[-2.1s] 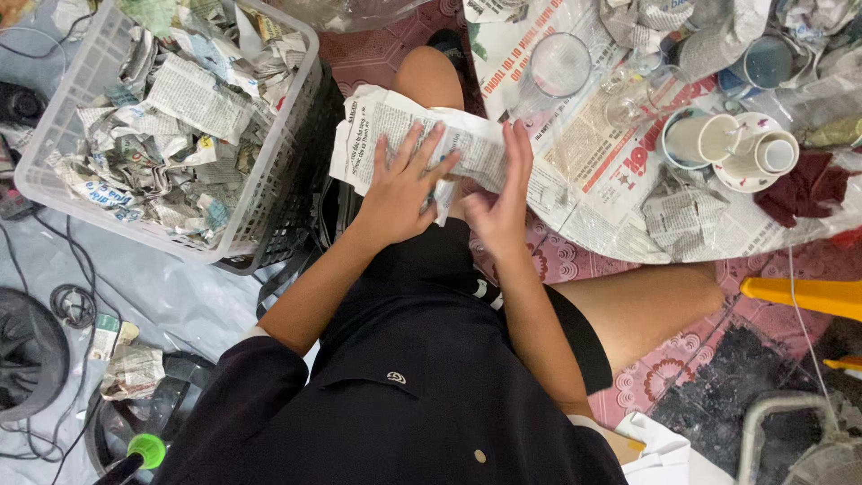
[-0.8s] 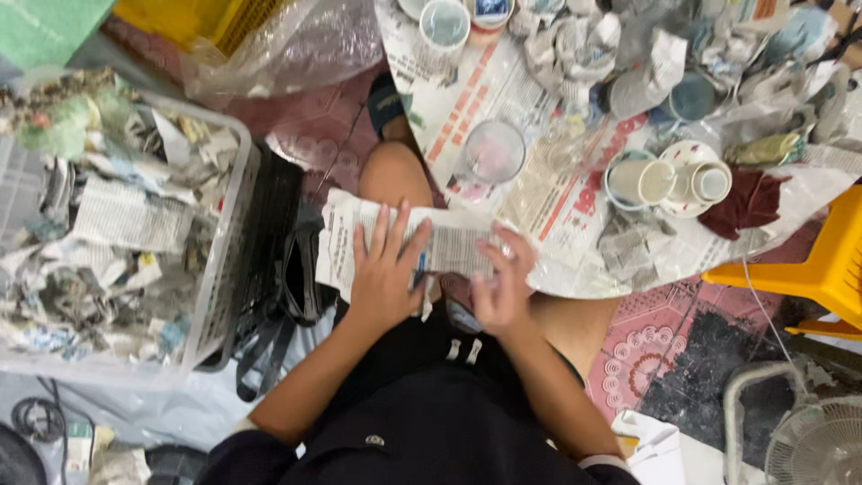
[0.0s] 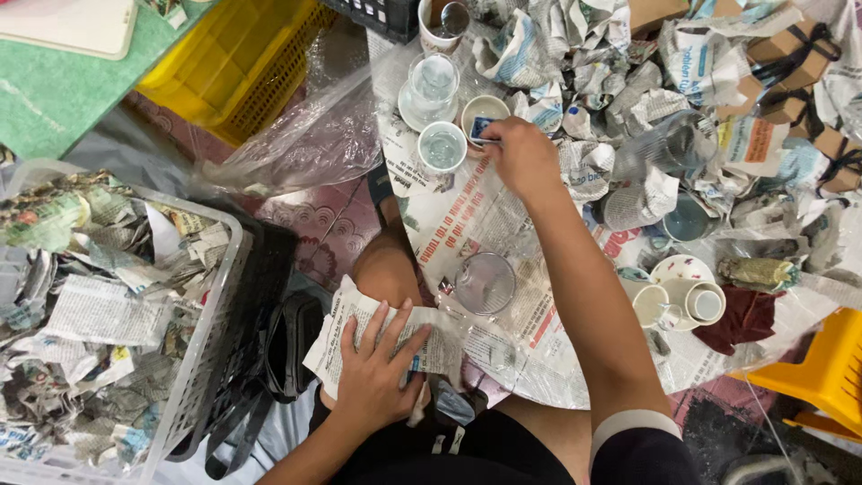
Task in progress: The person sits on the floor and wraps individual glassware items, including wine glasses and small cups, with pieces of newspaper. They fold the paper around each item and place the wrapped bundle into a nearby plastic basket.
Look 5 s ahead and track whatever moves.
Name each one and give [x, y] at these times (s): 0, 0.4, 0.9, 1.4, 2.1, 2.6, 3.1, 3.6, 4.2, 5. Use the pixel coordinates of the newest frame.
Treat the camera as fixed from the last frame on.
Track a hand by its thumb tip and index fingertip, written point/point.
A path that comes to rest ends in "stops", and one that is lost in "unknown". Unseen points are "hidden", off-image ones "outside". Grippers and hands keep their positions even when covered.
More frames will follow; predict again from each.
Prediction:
black-and-white newspaper sheet: [384, 339] [374, 353] [384, 355] [364, 349] [389, 359] [401, 371] [418, 372] [399, 380] [374, 400] [366, 391]
small blue-and-white square cup: [483, 129] [507, 131] [478, 356] [435, 370] [381, 385] hidden hidden hidden hidden hidden
left hand: [421, 376]/[427, 328] [417, 382]/[420, 342] [407, 378]/[422, 350] [410, 381]/[416, 352] [316, 318]/[292, 285] [359, 421]/[358, 415] [375, 420]/[381, 385] [390, 432]/[387, 385] [372, 382]/[378, 344] [377, 378]/[360, 365]
right hand: [489, 151]/[486, 139] [507, 133]/[511, 124] [503, 352]/[504, 337] [447, 373]/[452, 361] [389, 388]/[384, 387] [397, 385]/[392, 376] [456, 350]/[485, 316] [423, 382]/[417, 369] [378, 442]/[368, 402] [383, 421]/[385, 393]

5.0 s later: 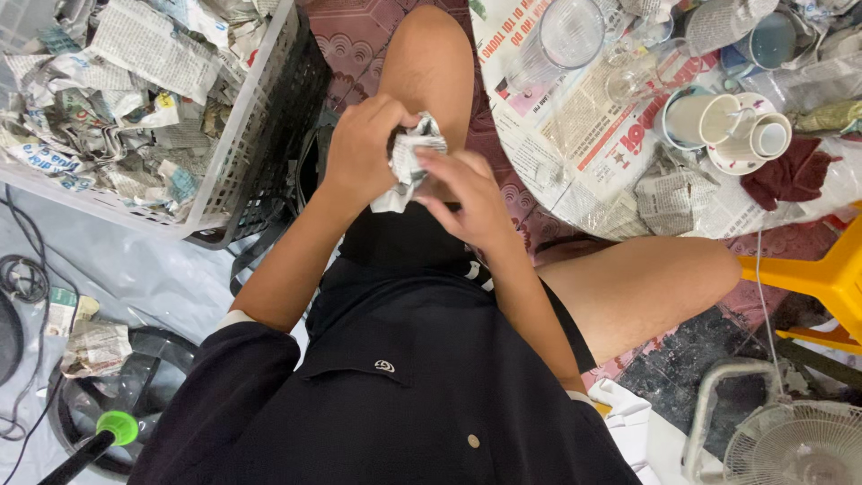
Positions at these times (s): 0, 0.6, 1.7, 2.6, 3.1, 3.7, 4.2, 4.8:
black-and-white newspaper sheet: [411, 159] [424, 167] [448, 156] outside outside hidden hidden hidden
left hand: [421, 153]/[409, 128] [394, 190]/[397, 165] [440, 196]/[442, 164] [578, 245]/[599, 232] [579, 234]/[595, 220] [441, 156]/[448, 141] [187, 133]/[185, 141] [197, 114]/[162, 79]
right hand: [421, 200]/[432, 155] [423, 195]/[433, 162] [459, 187]/[457, 171] [787, 2]/outside outside [443, 151]/[433, 119] [297, 247]/[277, 225] [299, 251]/[283, 226]

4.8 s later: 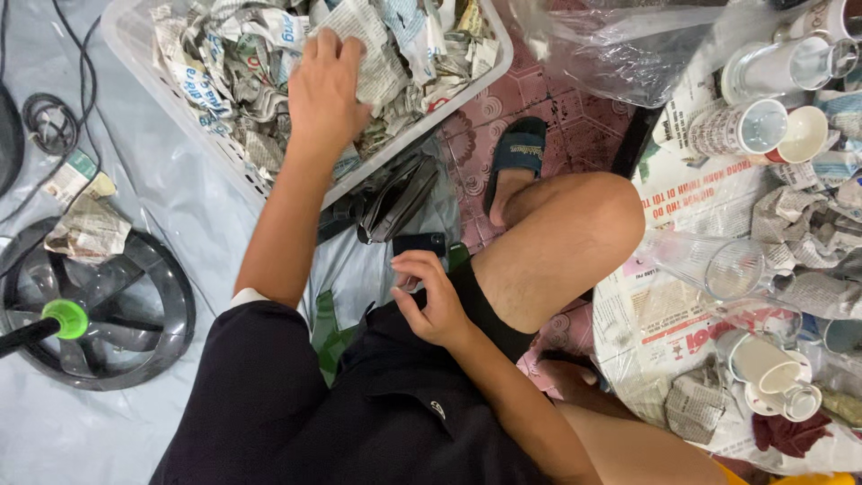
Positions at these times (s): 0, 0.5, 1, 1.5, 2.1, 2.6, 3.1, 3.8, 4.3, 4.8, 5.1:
colourful torn newspaper sheet: [364, 51] [359, 73] [501, 292] [589, 360] [568, 334] [621, 384] [610, 339] [637, 306] [619, 279] [611, 318] [598, 309]
left hand: [364, 108]/[355, 65] [303, 28]/[303, 27] [483, 220]/[491, 212] [629, 336]/[634, 319] [578, 317]/[594, 303] [606, 378]/[629, 370] [597, 359]/[612, 336] [615, 310]/[626, 302] [593, 259]/[606, 253] [581, 326]/[586, 314] [584, 322]/[586, 310]
right hand: [394, 289]/[398, 265] [397, 284]/[398, 261] [482, 332]/[605, 290] [537, 386]/[605, 358] [595, 367]/[595, 339] [572, 375]/[630, 365] [614, 355]/[616, 337] [533, 405]/[573, 366] [646, 401]/[608, 359] [553, 343]/[617, 328] [590, 331]/[611, 320]

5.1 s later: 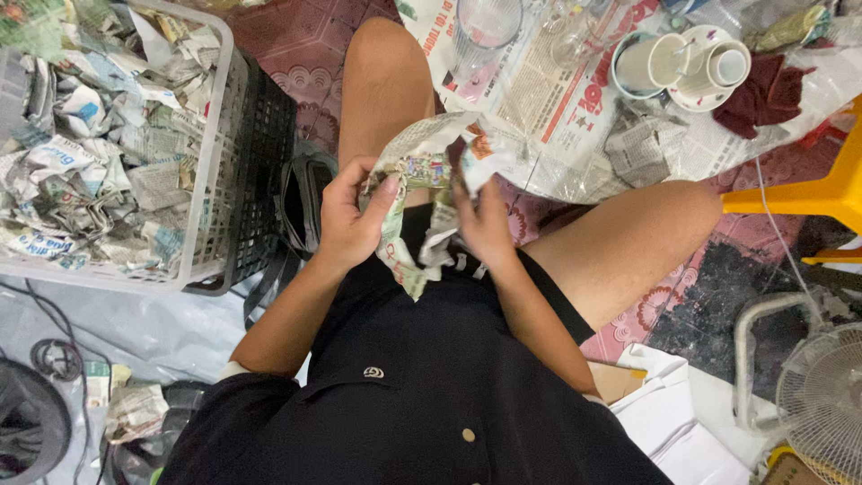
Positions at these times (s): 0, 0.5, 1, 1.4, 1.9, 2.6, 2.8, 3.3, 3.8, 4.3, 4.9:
colourful torn newspaper sheet: [424, 168] [407, 167] [381, 182] [393, 181] [391, 184] [387, 187] [373, 178] [384, 178] [383, 185] [387, 188] [399, 200]
small clear glass: hidden hidden hidden hidden hidden [495, 137] [407, 126] [390, 114] [392, 131] [398, 144] hidden
left hand: [393, 187]/[393, 177] [378, 186]/[368, 177] [435, 196]/[454, 169] [440, 193]/[455, 174] [441, 196]/[454, 177] [439, 196]/[447, 181] [432, 207]/[439, 183] [377, 133]/[377, 87] [378, 146]/[376, 123] [380, 155]/[382, 150] [384, 167]/[398, 142]
right hand: [457, 192]/[468, 170] [439, 200]/[436, 196] [444, 203]/[445, 196] [551, 63]/[554, 27] [546, 54]/[546, 2] [524, 138]/[525, 120] [423, 135]/[424, 106] [410, 132]/[416, 108] [414, 138]/[411, 103] [419, 166]/[420, 150] [419, 167]/[411, 145]

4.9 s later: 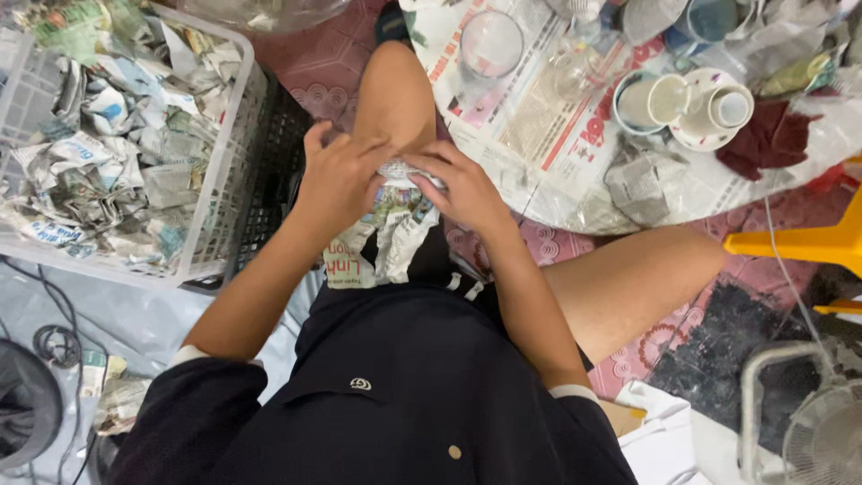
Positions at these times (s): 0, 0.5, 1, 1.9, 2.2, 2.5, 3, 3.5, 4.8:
colourful torn newspaper sheet: [393, 216] [391, 226] [381, 214] [376, 210] [383, 213] [391, 227] [391, 236] [390, 236] [388, 225]
left hand: [379, 182]/[393, 159] [380, 201]/[388, 185] [371, 204]/[377, 173] [366, 210]/[375, 198] [371, 216]/[371, 207] [372, 240]/[377, 225] [370, 247]/[378, 243] [375, 245]/[381, 235] [377, 225]/[377, 206]
right hand: [414, 183]/[407, 161] [408, 196]/[399, 179] [400, 201]/[397, 172] [384, 222]/[384, 204] [389, 211]/[393, 210] [395, 212]/[391, 208] [421, 247]/[406, 235] [404, 234]/[397, 220] [412, 224]/[407, 204]

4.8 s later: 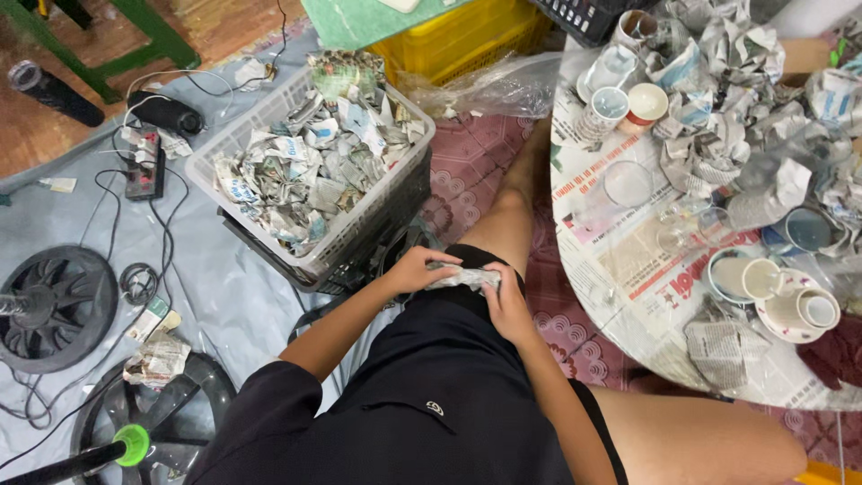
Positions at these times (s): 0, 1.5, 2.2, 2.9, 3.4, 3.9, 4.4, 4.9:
colourful torn newspaper sheet: [465, 278] [637, 326] [770, 265] [706, 250] [720, 224] stops
left hand: [454, 274]/[459, 262] [641, 310]/[644, 293] [655, 330]/[683, 306] [648, 344]/[692, 327] [642, 343]/[689, 334] [653, 347]/[641, 335] [443, 194]/[460, 187] [257, 159]/[226, 133]
right hand: [485, 284]/[489, 267] [647, 354]/[657, 343] [783, 296]/[805, 287] [696, 259]/[724, 242] [739, 243]/[755, 224] [755, 268]/[747, 264] [511, 234]/[519, 201] [420, 170]/[456, 127]

